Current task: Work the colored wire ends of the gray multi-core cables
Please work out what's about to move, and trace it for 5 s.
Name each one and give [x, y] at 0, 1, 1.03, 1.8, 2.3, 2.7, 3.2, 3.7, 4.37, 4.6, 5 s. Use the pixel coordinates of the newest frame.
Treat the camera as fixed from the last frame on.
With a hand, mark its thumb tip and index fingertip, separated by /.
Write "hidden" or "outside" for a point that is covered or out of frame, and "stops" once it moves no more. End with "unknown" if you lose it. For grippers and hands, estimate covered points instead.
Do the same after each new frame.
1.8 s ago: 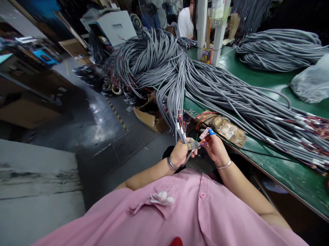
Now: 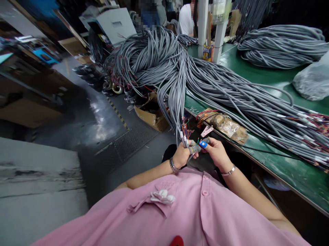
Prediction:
bunch of gray cables with colored wire ends: [186, 141] [185, 135] [185, 135] [187, 135] [182, 139] [184, 137] [184, 138] [186, 147] [184, 144] [189, 148] [182, 143]
left hand: [200, 147]/[198, 152] [199, 140]/[199, 145] [200, 140]/[199, 146] [201, 140]/[199, 145] [198, 143]/[196, 147] [200, 139]/[198, 143] [199, 141]/[198, 145] [201, 153]/[199, 155] [199, 148]/[199, 152] [202, 155]/[199, 158] [197, 145]/[198, 151]
right hand: [200, 143]/[201, 145] [213, 128]/[204, 133] [213, 127]/[204, 132] [214, 127]/[205, 133] [214, 128]/[207, 131] [216, 127]/[205, 131] [216, 126]/[206, 131] [201, 146]/[201, 148] [203, 147]/[202, 146] [198, 147]/[199, 149] [201, 143]/[202, 146]

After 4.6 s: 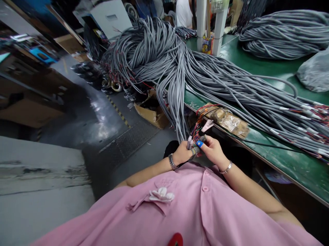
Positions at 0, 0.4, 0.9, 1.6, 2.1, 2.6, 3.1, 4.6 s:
bunch of gray cables with colored wire ends: [189, 143] [183, 138] [185, 139] [183, 138] [185, 139] [186, 140] [183, 139] [186, 128]
left hand: [203, 150]/[200, 153] [198, 140]/[199, 147] [200, 142]/[199, 146] [198, 140]/[198, 145] [200, 144]/[198, 149] [201, 146]/[199, 150] [198, 143]/[197, 146] [197, 137]/[196, 139]
right hand: [198, 142]/[200, 144] [202, 138]/[203, 141] [198, 137]/[199, 141] [200, 138]/[201, 141] [201, 135]/[200, 139] [201, 136]/[200, 140] [207, 136]/[205, 138] [214, 123]/[205, 128]

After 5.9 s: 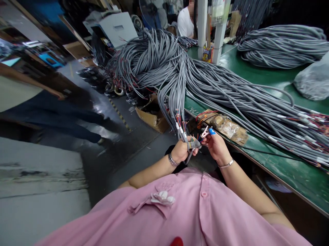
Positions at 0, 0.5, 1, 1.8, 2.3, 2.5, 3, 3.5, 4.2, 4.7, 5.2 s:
bunch of gray cables with colored wire ends: [182, 135] [185, 135] [182, 138] [183, 136] [181, 142] [182, 141] [183, 139] [179, 142] [185, 146] [184, 147] [180, 142]
left hand: [198, 143]/[198, 146] [200, 142]/[199, 147] [198, 145]/[198, 147] [197, 142]/[198, 144] [197, 144]/[196, 147] [198, 143]/[197, 146] [198, 142]/[198, 144] [196, 145]/[195, 148] [200, 152]/[197, 155] [199, 152]/[197, 154] [195, 145]/[193, 150]
right hand: [211, 130]/[205, 134] [213, 127]/[205, 132] [213, 129]/[206, 133] [213, 126]/[206, 130] [212, 130]/[206, 132] [213, 129]/[205, 132] [212, 129]/[206, 131] [213, 135]/[203, 140] [200, 150]/[199, 148] [197, 147]/[197, 149] [199, 144]/[200, 147]

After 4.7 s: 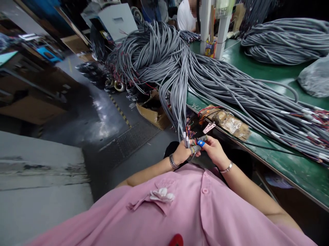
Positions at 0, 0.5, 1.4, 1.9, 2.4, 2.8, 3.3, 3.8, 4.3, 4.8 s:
bunch of gray cables with colored wire ends: [187, 141] [182, 137] [182, 138] [185, 130] [186, 131] [184, 135] [185, 132] [182, 134] [183, 132] [185, 132]
left hand: [201, 147]/[199, 150] [197, 140]/[196, 145] [197, 140]/[195, 144] [201, 137]/[199, 140] stops
right hand: [200, 142]/[200, 144] [201, 139]/[202, 142] [209, 138]/[207, 139] [216, 123]/[208, 127] stops

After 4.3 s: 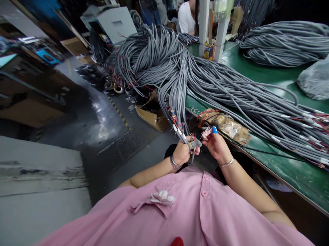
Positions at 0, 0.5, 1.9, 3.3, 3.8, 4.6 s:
bunch of gray cables with colored wire ends: [182, 137] [184, 137] [181, 143] [185, 138] [184, 143] [197, 163]
left hand: [198, 143]/[198, 146] [200, 143]/[198, 147] [198, 145]/[196, 149] [202, 142]/[199, 147] [199, 146]/[200, 145] [201, 166]/[205, 154]
right hand: [214, 128]/[207, 132] [216, 128]/[208, 132] [204, 143]/[203, 144] [218, 128]/[207, 131] [216, 138]/[210, 140] [197, 169]/[192, 163]

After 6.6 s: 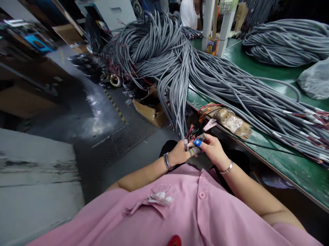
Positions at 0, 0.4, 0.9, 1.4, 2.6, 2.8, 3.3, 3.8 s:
bunch of gray cables with colored wire ends: [186, 145] [177, 138] [185, 141] [180, 140] [181, 141] [184, 144] [178, 139] [179, 135]
left hand: [203, 153]/[200, 154] [195, 140]/[195, 147] [200, 149]/[197, 153] [196, 143]/[196, 148] [197, 144]/[197, 151] [199, 146]/[197, 152] [196, 140]/[196, 147] [196, 138]/[196, 141]
right hand: [196, 142]/[197, 143] [200, 142]/[200, 143] [196, 142]/[195, 142] [200, 138]/[199, 141] [198, 140]/[199, 142] [199, 140]/[199, 142] [200, 141]/[201, 143] [202, 142]/[203, 146]

